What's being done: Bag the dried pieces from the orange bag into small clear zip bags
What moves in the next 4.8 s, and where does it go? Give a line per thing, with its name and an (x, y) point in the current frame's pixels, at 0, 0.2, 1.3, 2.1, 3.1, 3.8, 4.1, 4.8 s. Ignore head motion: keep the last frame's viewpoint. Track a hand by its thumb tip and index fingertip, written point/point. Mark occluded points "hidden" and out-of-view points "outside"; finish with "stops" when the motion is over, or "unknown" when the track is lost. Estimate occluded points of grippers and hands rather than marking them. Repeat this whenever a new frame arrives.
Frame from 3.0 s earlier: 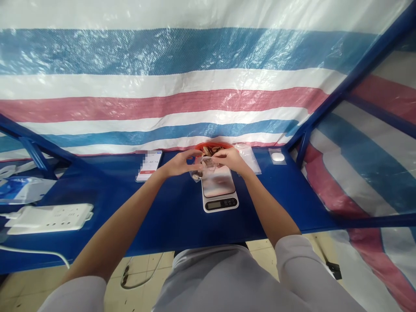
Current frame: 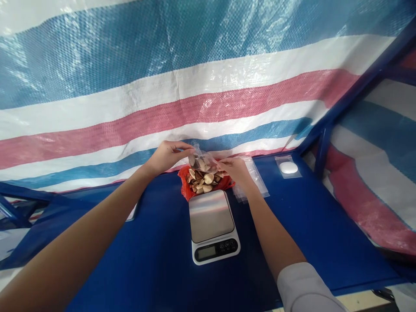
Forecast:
left hand: (198, 151)/(196, 151) (199, 149)/(194, 150) (196, 144)/(192, 145) (206, 151)/(203, 151) (202, 156)/(200, 152) (205, 159)/(202, 160) (204, 157)/(201, 158) (197, 154)/(195, 156)

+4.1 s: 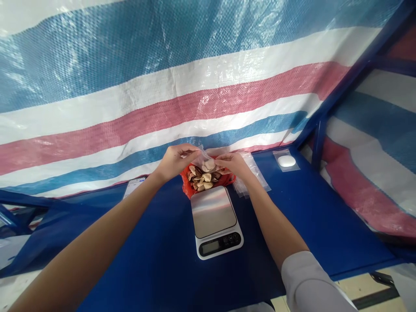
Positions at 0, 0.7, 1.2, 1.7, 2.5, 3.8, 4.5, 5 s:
left hand: (203, 153)/(200, 155) (196, 150)/(195, 153) (205, 152)/(202, 156) (201, 156)/(197, 154) (200, 151)/(195, 155) (195, 148)/(193, 152) (193, 152)/(192, 156) (195, 154)/(195, 158)

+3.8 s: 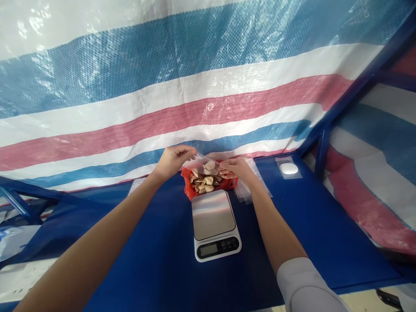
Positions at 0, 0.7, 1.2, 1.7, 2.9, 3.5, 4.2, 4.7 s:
right hand: (218, 166)/(219, 166) (219, 168)/(217, 166) (211, 169)/(210, 166) (208, 169)/(208, 165) (211, 172)/(212, 169) (213, 170)/(213, 168) (214, 168)/(212, 167) (209, 169)/(211, 166)

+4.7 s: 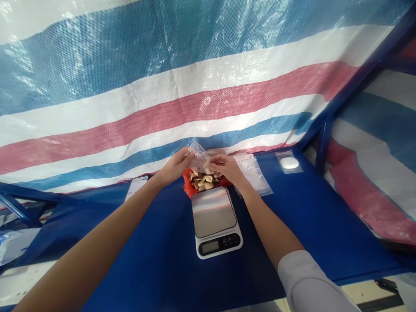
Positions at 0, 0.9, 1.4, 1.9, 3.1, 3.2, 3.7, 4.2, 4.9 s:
small clear zip bag: (199, 157) (199, 160) (199, 160) (203, 159) (204, 156) (203, 156) (196, 168) (197, 174) (205, 195)
left hand: (198, 153)/(193, 160) (188, 153)/(184, 160) (189, 154)/(185, 160) (196, 152)/(193, 159) (196, 148)/(194, 156) (194, 148)/(193, 155) (186, 168)/(187, 165) (182, 168)/(183, 168) (204, 192)/(205, 184)
right hand: (208, 166)/(210, 163) (213, 165)/(218, 163) (214, 167)/(214, 161) (218, 167)/(215, 158) (219, 158)/(216, 156) (218, 158)/(217, 157) (217, 161)/(216, 158) (213, 169)/(214, 162) (222, 188)/(223, 184)

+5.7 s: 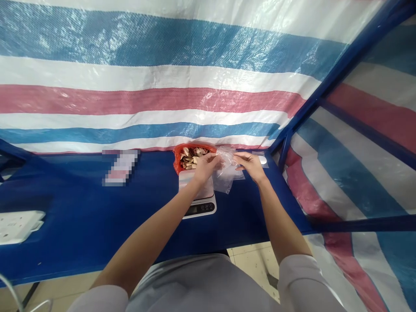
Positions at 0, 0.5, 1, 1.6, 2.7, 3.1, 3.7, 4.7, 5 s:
small clear zip bag: (226, 170) (233, 163) (230, 163) (230, 160) (229, 161) (228, 164) stops
left hand: (224, 156)/(221, 159) (232, 169)/(234, 167) (234, 180)/(234, 175) (232, 176)/(231, 177) (231, 177)/(229, 174) (194, 179)/(196, 171) (170, 186)/(171, 174) stops
right hand: (233, 157)/(232, 155) (238, 148)/(239, 148) (233, 150)/(231, 149) (226, 157)/(223, 155) (233, 162)/(228, 159) (222, 182)/(220, 175) (217, 184)/(214, 174) stops

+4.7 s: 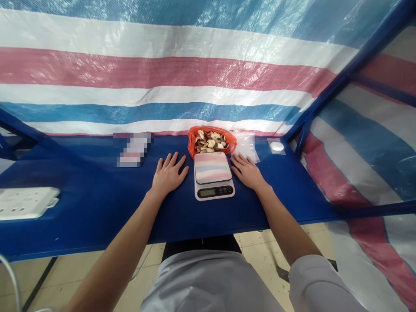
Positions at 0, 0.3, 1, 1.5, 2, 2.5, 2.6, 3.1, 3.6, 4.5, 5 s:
small clear zip bag: (245, 147) (245, 147) (245, 147) (245, 147) (240, 146) (240, 147) (240, 147) (242, 146) (234, 145) (194, 155) (186, 158)
left hand: (186, 168)/(184, 156) (186, 168)/(184, 156) (185, 166)/(184, 157) (181, 158)/(179, 150) (182, 160)/(179, 150) unknown
right hand: (232, 167)/(228, 158) (232, 168)/(228, 158) (233, 166)/(229, 157) (242, 153)/(238, 146) (236, 150)/(234, 144) (237, 149)/(235, 149) (239, 148)/(236, 147) (246, 141)/(245, 141) (234, 142)/(231, 142) (210, 134)/(206, 130) (199, 143)/(199, 143)

